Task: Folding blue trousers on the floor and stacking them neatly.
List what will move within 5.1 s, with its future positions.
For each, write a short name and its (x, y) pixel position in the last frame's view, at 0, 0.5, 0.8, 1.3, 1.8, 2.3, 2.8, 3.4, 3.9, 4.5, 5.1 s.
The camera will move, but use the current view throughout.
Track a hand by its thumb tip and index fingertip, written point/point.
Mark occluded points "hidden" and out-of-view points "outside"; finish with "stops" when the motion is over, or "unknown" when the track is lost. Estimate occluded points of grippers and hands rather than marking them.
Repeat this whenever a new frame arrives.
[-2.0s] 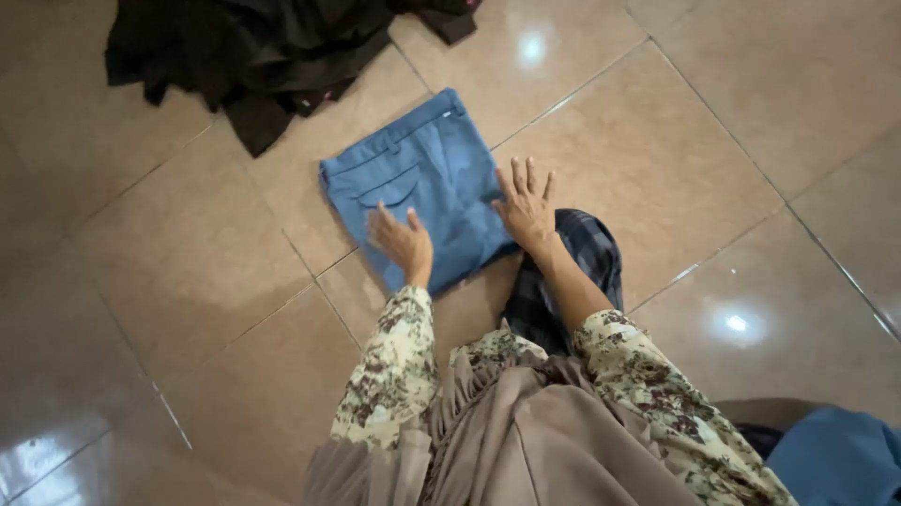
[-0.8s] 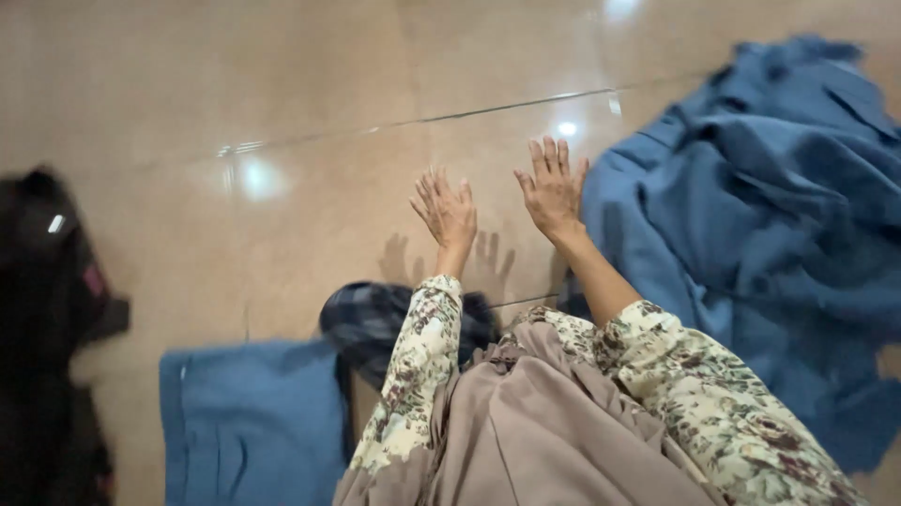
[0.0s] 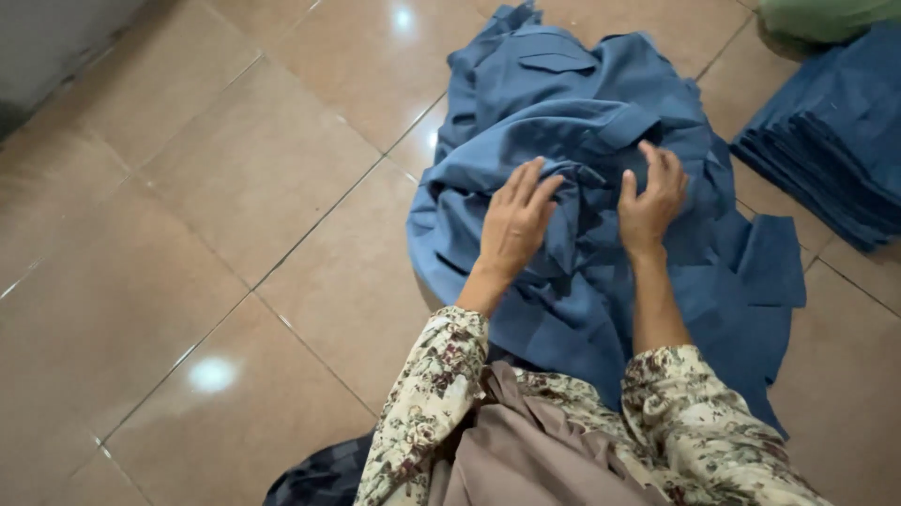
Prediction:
blue trousers: (549, 232) (558, 220) (508, 236) (474, 238) (470, 240) (443, 241) (451, 230) (424, 243) (406, 258) (392, 242) (297, 258)
left hand: (556, 199)/(562, 172) (505, 186)/(514, 152) (363, 185)/(350, 157) (423, 261)/(382, 237) (363, 278)/(347, 265) (240, 328)/(261, 316) (279, 297)/(261, 298) (201, 263)/(182, 249) (128, 274)/(107, 259) (133, 295)/(108, 284) (82, 433)/(29, 445)
right hand: (625, 174)/(639, 142) (642, 134)/(637, 114) (555, 114)/(551, 108) (409, 171)/(400, 157) (388, 184)/(384, 171) (278, 314)/(266, 302) (357, 302)/(326, 316) (417, 299)/(420, 257) (410, 285)/(402, 265) (418, 203)/(425, 198) (326, 260)/(329, 260)

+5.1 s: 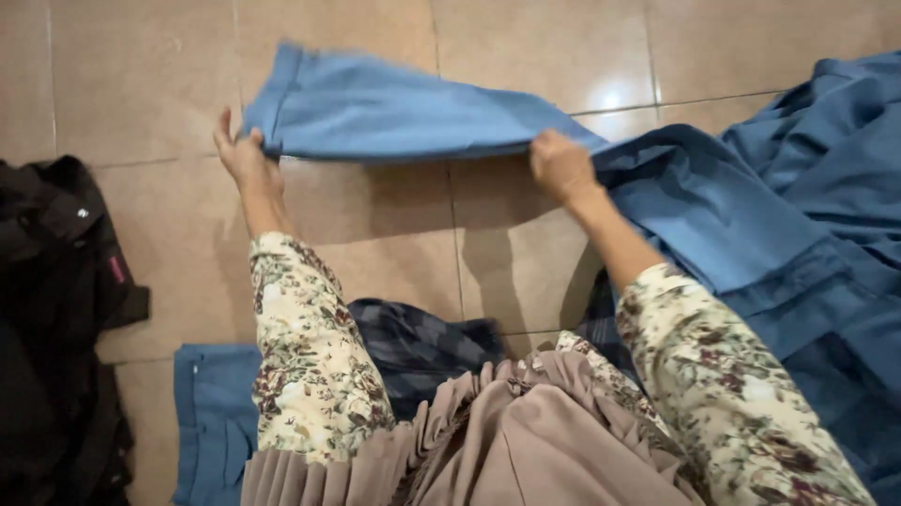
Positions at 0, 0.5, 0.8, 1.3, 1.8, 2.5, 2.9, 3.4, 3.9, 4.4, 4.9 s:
blue trousers: (493, 126) (455, 182) (461, 184) (440, 192) (385, 211) (405, 220) (411, 221) (413, 224) (434, 233) (468, 251) (400, 289)
left hand: (259, 129)/(223, 106) (233, 266)/(218, 261) (421, 214)/(445, 246) (355, 203)/(373, 206) (217, 220)/(237, 220) (269, 279)/(291, 282) (296, 287)/(266, 285) (435, 247)/(424, 230) (493, 242)/(478, 229) (581, 259)/(569, 241) (542, 314)/(530, 301)
right hand: (539, 152)/(539, 153) (462, 233)/(466, 236) (449, 226)/(456, 230) (525, 217)/(523, 218) (570, 171)/(555, 168) (568, 244)/(557, 243) (582, 217)/(596, 210) (564, 221)/(585, 208) (631, 228)/(636, 217) (725, 235)/(719, 219) (472, 234)/(479, 207)

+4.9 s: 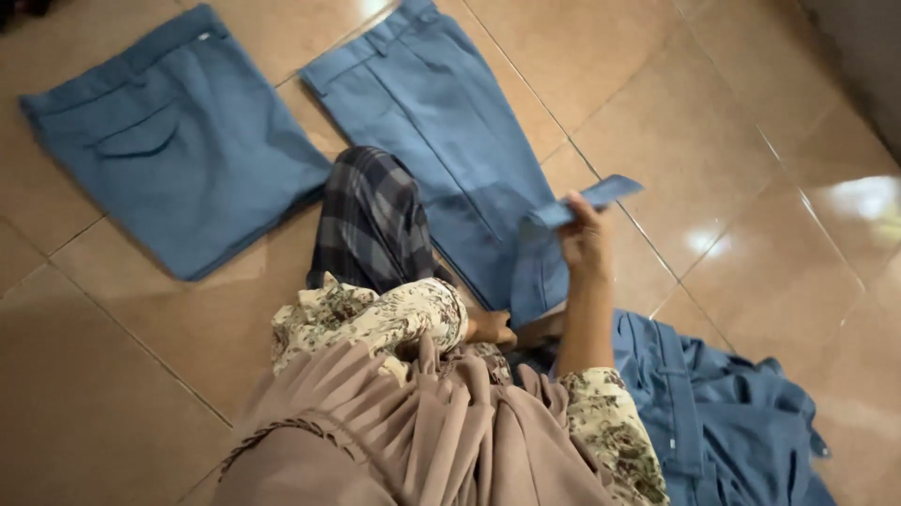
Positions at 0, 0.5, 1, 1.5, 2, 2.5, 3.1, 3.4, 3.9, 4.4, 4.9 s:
blue trousers: (458, 169) (449, 156) (456, 151) (478, 158) (561, 227) (529, 208) (545, 192) (545, 199) (487, 177) (547, 217) (558, 226)
left hand: (507, 302)/(508, 285) (472, 216)/(472, 211) (440, 179)/(444, 165) (462, 192)/(476, 177) (511, 321)/(539, 285) (508, 316)/(501, 307) (476, 164)/(466, 132) (483, 182)/(468, 166) (475, 172)/(472, 157) (576, 241)/(572, 245) (527, 191)/(514, 215)
right hand: (575, 198)/(594, 189) (554, 262)/(570, 256) (535, 279)/(569, 279) (594, 273)/(602, 270) (683, 283)/(707, 277) (519, 177)/(549, 162) (484, 256)/(525, 238) (490, 264)/(537, 244) (503, 268)/(505, 233) (543, 273)/(536, 280) (564, 284)/(560, 287)

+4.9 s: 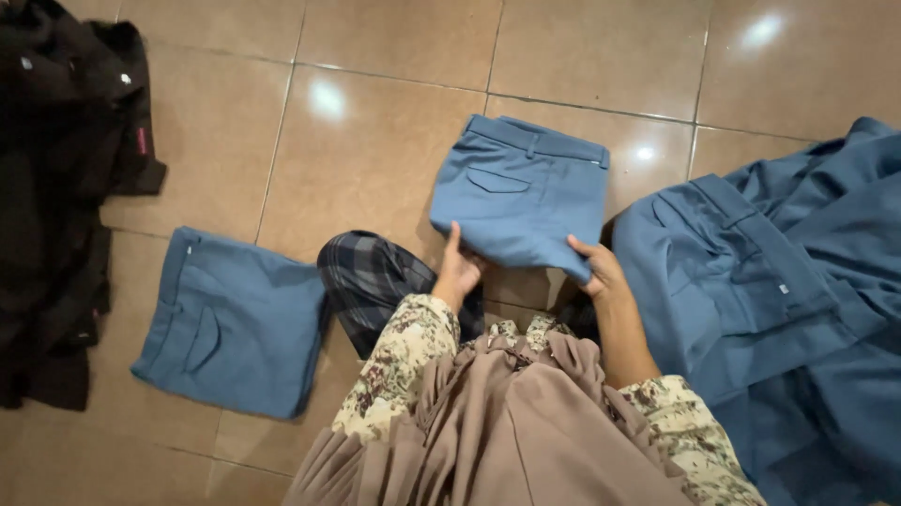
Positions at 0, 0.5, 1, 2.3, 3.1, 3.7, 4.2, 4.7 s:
blue trousers: (521, 197) (530, 213) (378, 215) (203, 340) stops
blue trousers: (725, 302) (725, 302) (725, 302) (725, 302) (725, 302) (725, 302) (725, 302) (656, 387)
left hand: (453, 214)/(471, 229) (477, 230)/(456, 232) (307, 224)/(311, 228) (187, 426)/(165, 443) (298, 222)/(271, 213) (498, 213)/(487, 188) (609, 265)/(608, 248) (643, 275)/(617, 274)
right hand: (570, 237)/(574, 237) (587, 251)/(596, 245) (429, 204)/(433, 206) (228, 322)/(201, 300) (353, 214)/(354, 181) (539, 220)/(566, 196) (686, 322)/(733, 327) (616, 293)/(638, 270)

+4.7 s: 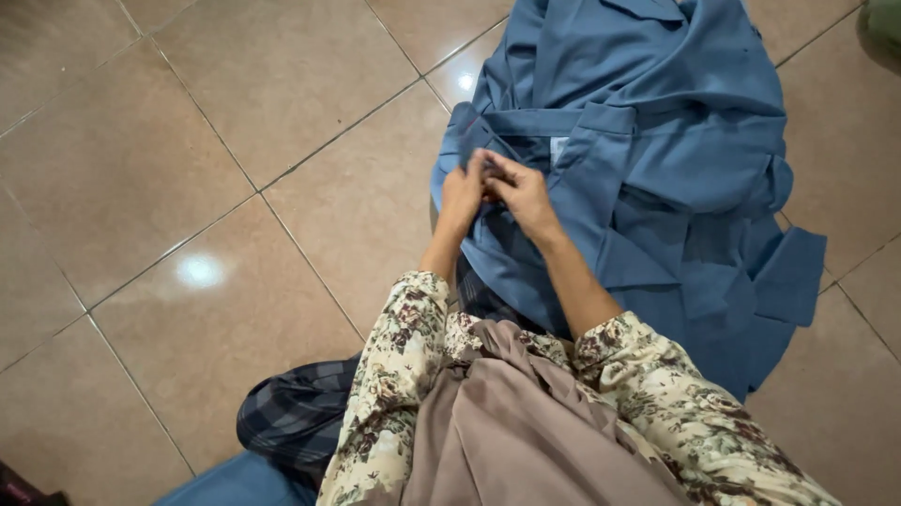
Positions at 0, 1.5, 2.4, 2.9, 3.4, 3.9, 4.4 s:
blue trousers: (570, 225) (479, 214) (452, 250) (444, 238) (480, 116) (406, 192) (381, 246)
left hand: (482, 152)/(479, 172) (328, 194)/(319, 205) (254, 140)/(271, 153) (245, 145)/(258, 155) (227, 92)/(248, 107) (181, 251)/(182, 265) (149, 402)/(158, 422)
right hand: (486, 185)/(482, 154) (341, 258)/(325, 226) (495, 214)/(499, 217) (470, 251)/(482, 236) (558, 2)/(574, 28) (421, 181)/(421, 179) (342, 277)/(345, 274)

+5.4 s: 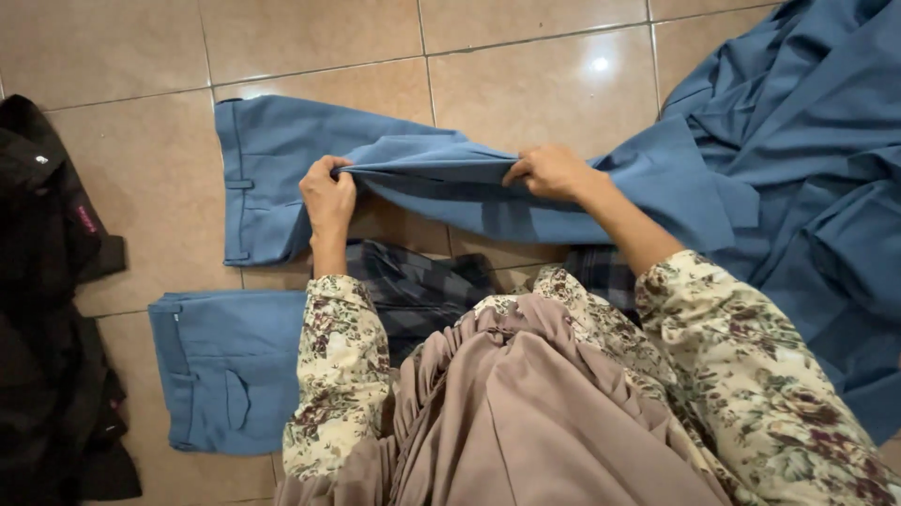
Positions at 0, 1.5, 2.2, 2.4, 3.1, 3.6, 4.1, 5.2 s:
blue trousers: (472, 186) (392, 180) (389, 185) (381, 187) (352, 143) (407, 175) (403, 180) (403, 168)
left hand: (340, 179)/(352, 168) (223, 225)/(226, 213) (219, 221)/(223, 212) (223, 221)/(228, 215) (178, 205)/(179, 184) (292, 277)/(303, 271) (335, 226)/(345, 222) (427, 229)/(422, 225)
right hand: (522, 177)/(513, 184) (504, 204)/(511, 187) (605, 127)/(596, 124) (598, 163)/(584, 162) (582, 14)/(565, 17) (604, 152)/(598, 157) (610, 139)/(614, 123) (602, 143)/(614, 134)

